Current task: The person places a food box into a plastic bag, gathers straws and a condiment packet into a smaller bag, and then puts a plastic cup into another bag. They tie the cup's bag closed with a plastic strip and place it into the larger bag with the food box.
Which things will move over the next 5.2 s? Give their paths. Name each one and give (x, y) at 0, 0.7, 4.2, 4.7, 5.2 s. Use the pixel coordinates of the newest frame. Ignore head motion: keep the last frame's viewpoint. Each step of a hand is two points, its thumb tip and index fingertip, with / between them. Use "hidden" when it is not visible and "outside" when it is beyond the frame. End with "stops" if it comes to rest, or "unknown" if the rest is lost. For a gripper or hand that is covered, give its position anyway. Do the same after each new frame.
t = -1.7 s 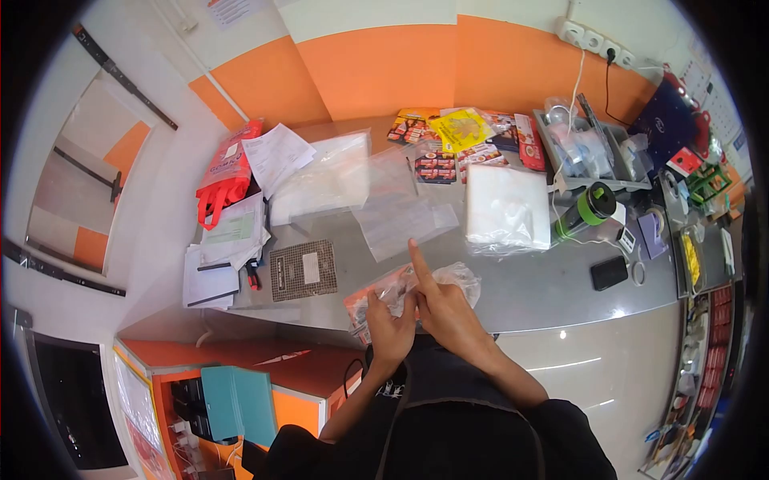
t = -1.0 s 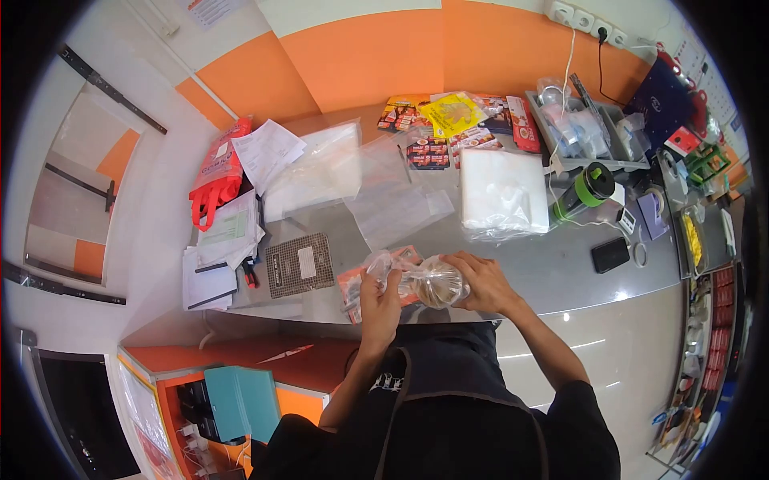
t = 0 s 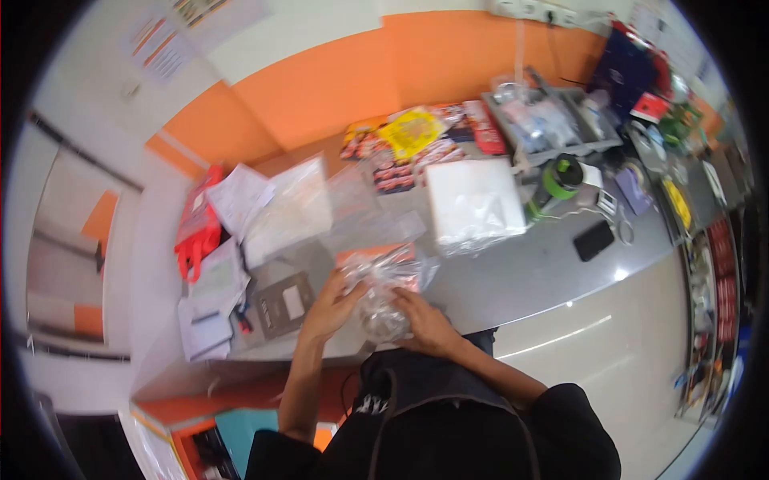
thin white plastic tie strip: hidden hidden hidden (634, 122) (497, 238)
right hand: (396, 342)/(392, 300) (373, 291)/(363, 267) unknown

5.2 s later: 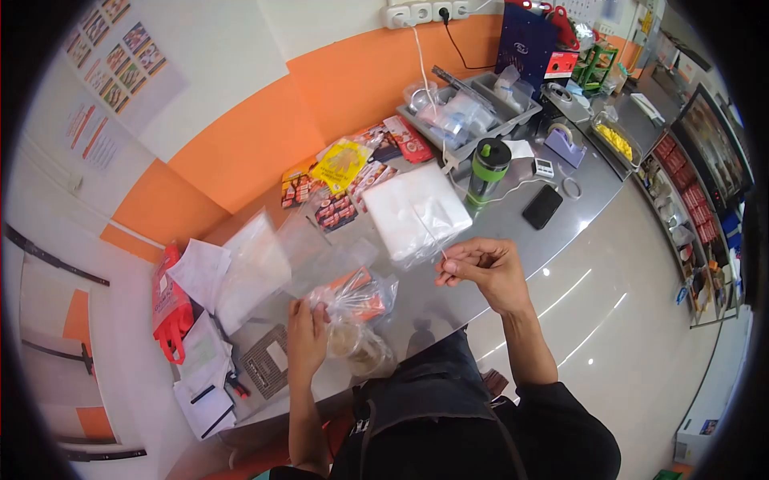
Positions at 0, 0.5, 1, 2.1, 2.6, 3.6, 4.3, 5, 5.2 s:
clear plastic bag with plastic cup: (358, 346) (349, 351) (347, 347) (332, 345) (333, 352) (324, 344) (326, 340) (329, 345) (330, 345)
thin white plastic tie strip: (433, 238) (411, 302) (356, 319) (321, 314) (308, 308) stops
left hand: (319, 307)/(319, 313) (314, 308)/(318, 316) (313, 305)/(316, 310) (314, 309)/(315, 306) (312, 314)/(307, 305) (307, 307)/(304, 299) (307, 305)/(303, 294) (304, 315)/(300, 306) (305, 315)/(301, 306)
right hand: (448, 265)/(443, 251) (402, 327)/(406, 320) (377, 333)/(374, 328) (334, 321)/(331, 297) (323, 315)/(313, 295) (323, 315)/(315, 296) (314, 304)/(314, 296) stops

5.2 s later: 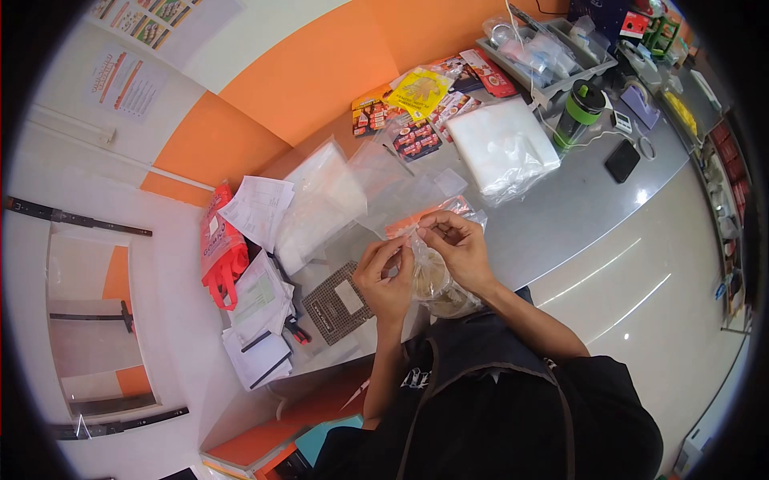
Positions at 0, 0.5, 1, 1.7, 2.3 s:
thin white plastic tie strip: (413, 233) (414, 234) (417, 235) (444, 221) (429, 242)
left hand: (406, 246)/(404, 235) (408, 246)/(404, 235) (413, 246)/(410, 233) (427, 246)/(422, 239) (424, 253)/(424, 245)
right hand: (421, 236)/(418, 224) (422, 234)/(421, 225) (422, 240)/(421, 215) (459, 224)/(456, 228) (445, 249)/(443, 256)

